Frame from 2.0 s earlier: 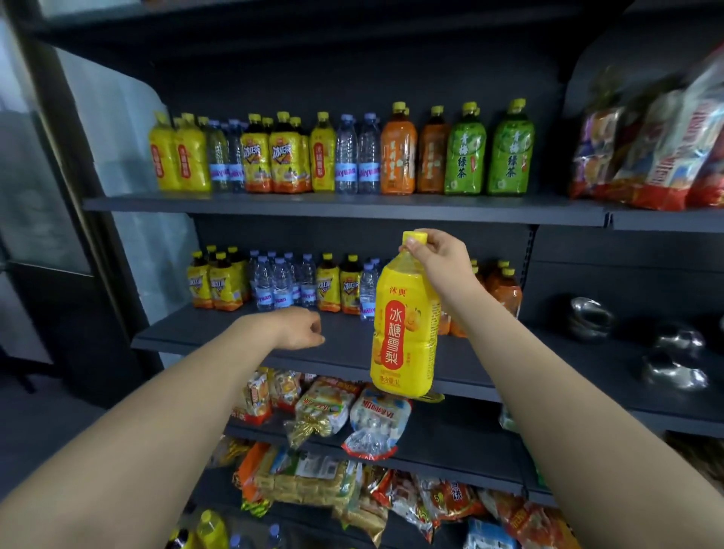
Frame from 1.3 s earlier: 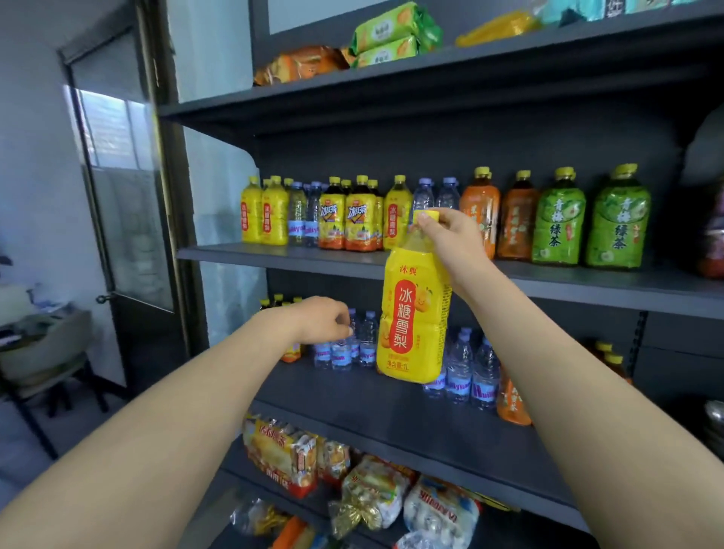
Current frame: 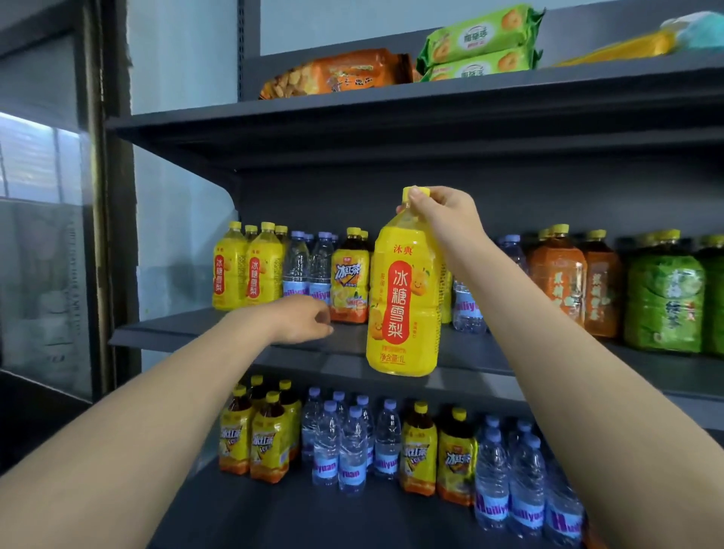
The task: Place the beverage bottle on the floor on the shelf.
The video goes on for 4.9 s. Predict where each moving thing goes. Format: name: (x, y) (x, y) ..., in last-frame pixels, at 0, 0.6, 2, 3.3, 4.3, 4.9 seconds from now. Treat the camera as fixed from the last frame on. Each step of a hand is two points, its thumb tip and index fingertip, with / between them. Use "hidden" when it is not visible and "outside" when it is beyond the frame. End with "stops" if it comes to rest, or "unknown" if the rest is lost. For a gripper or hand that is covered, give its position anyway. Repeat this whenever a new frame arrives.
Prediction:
yellow pear drink bottle: (405, 288) (391, 281) (430, 283) (437, 279) stops
left hand: (333, 327)/(329, 320) (324, 309)/(321, 306) (394, 337)/(393, 334) (393, 346)/(415, 337) (398, 340)/(390, 331) (403, 329)/(390, 321)
right hand: (408, 190)/(403, 201) (384, 199)/(382, 210) (414, 266)/(448, 243) (420, 292)/(454, 276) (430, 318)/(457, 301) (479, 341)/(495, 321)

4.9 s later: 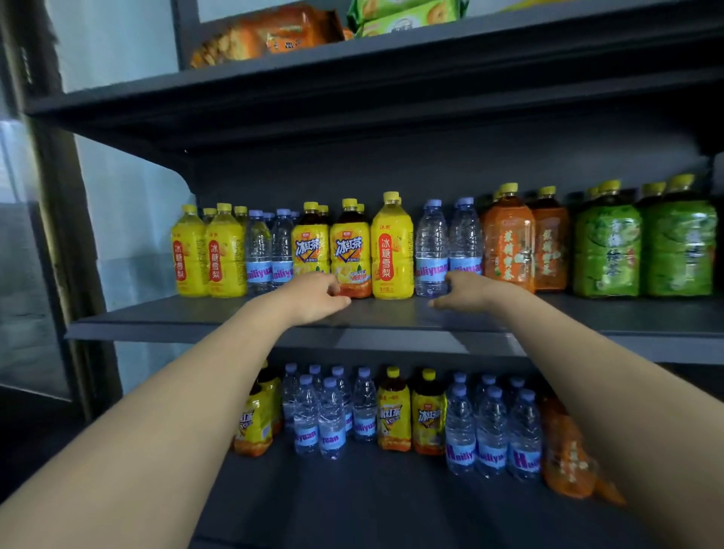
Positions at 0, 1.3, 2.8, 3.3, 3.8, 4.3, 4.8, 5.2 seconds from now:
left hand: (352, 296)/(342, 290) outside outside outside outside outside outside outside
right hand: (427, 302)/(445, 282) outside outside outside outside outside outside outside

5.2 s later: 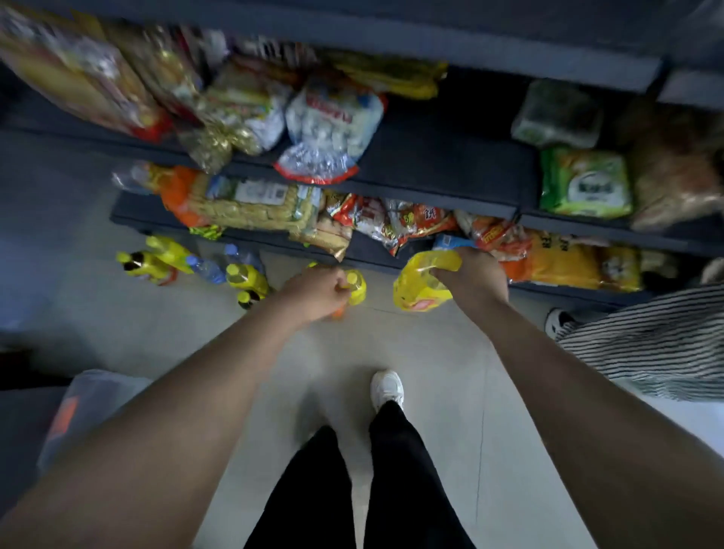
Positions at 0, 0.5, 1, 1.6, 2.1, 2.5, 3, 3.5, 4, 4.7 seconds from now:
yellow pear drink bottle: (424, 282) (404, 213) hidden hidden hidden hidden hidden hidden hidden hidden
left hand: (350, 286)/(345, 284) (131, 148)/(155, 124) unknown
right hand: (431, 267)/(451, 263) (467, 27)/(550, 56) unknown

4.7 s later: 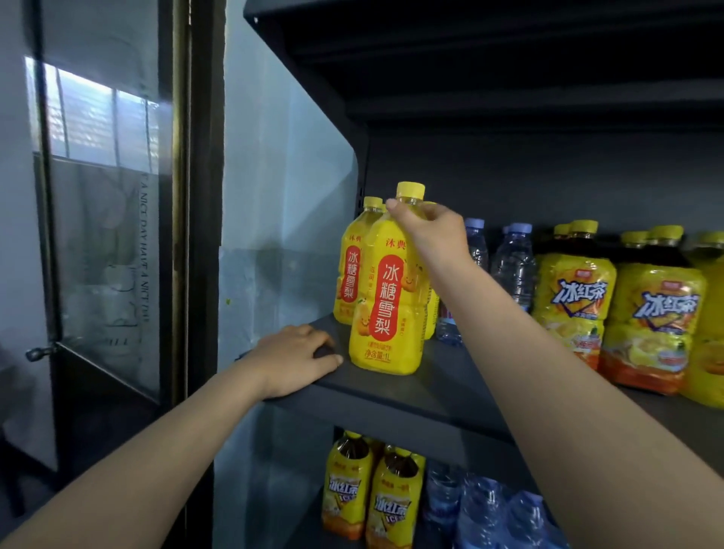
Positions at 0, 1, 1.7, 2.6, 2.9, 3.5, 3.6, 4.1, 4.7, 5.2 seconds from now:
yellow pear drink bottle: (393, 286) (349, 272) (347, 270) (344, 276) (344, 276) (344, 276) (344, 276) (344, 276) (344, 276) hidden
left hand: (344, 354)/(338, 341) (342, 353)/(329, 343) (342, 352)/(328, 344) (333, 351)/(323, 340) (357, 365)/(346, 350) outside/(574, 513) outside unknown
right hand: (383, 193)/(411, 206) (328, 248)/(381, 222) (333, 265)/(385, 230) (391, 329)/(399, 313) (454, 367)/(456, 334) outside outside outside unknown

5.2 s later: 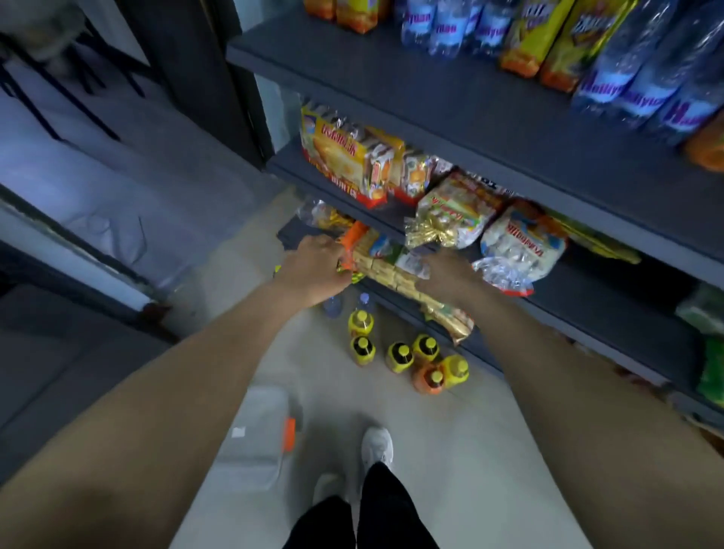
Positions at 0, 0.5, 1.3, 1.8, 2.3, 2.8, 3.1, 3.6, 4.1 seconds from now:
iced tea bottle with yellow label: (362, 350) (362, 350) (362, 350) (361, 346) (362, 346) (364, 328) (366, 288) (372, 195) (461, 94)
left hand: (347, 269)/(343, 261) (352, 314)/(348, 310) (340, 338)/(339, 336) (341, 347)/(340, 346) (339, 348)/(338, 344) (331, 330)/(330, 327) (319, 283)/(315, 289) (308, 173)/(307, 173) (374, 42)/(375, 45)
right hand: (413, 283)/(417, 260) (401, 325)/(402, 311) (367, 354)/(375, 346) (358, 349)/(365, 341) (361, 345)/(369, 338) (367, 323)/(374, 316) (371, 276)/(383, 269) (395, 158)/(405, 151) outside

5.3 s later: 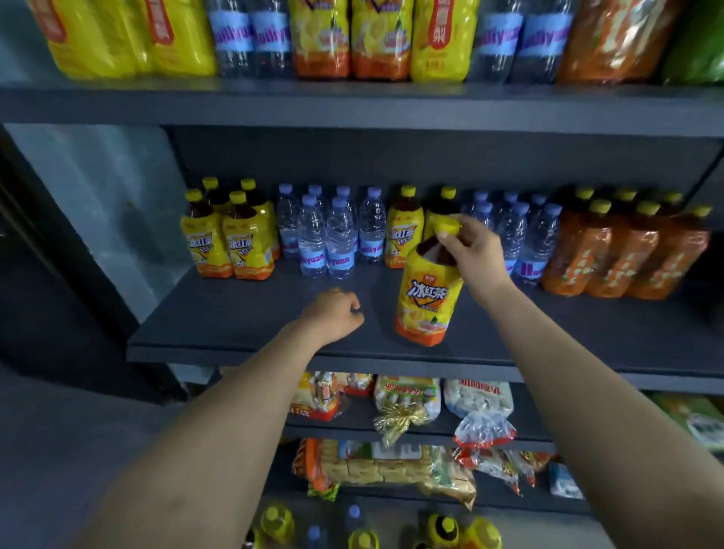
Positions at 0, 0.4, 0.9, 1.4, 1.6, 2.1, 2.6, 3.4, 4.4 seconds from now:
iced tea bottle with yellow label: (430, 286) (408, 272) (403, 271) (405, 268) (403, 260) (402, 243) stops
left hand: (359, 313)/(355, 307) (364, 324)/(362, 317) (375, 340)/(368, 322) (378, 350)/(371, 319) (379, 351)/(372, 318) (382, 346)/(373, 319) (381, 345)/(372, 321) (380, 349)/(371, 322) (386, 388)/(370, 350)
right hand: (441, 234)/(447, 219) (415, 239)/(421, 224) (389, 278)/(427, 246) (395, 311)/(424, 280) (396, 301)/(421, 273) (398, 278)/(420, 258) (399, 275)/(421, 255) (408, 308)/(430, 284) (452, 372)/(461, 335)

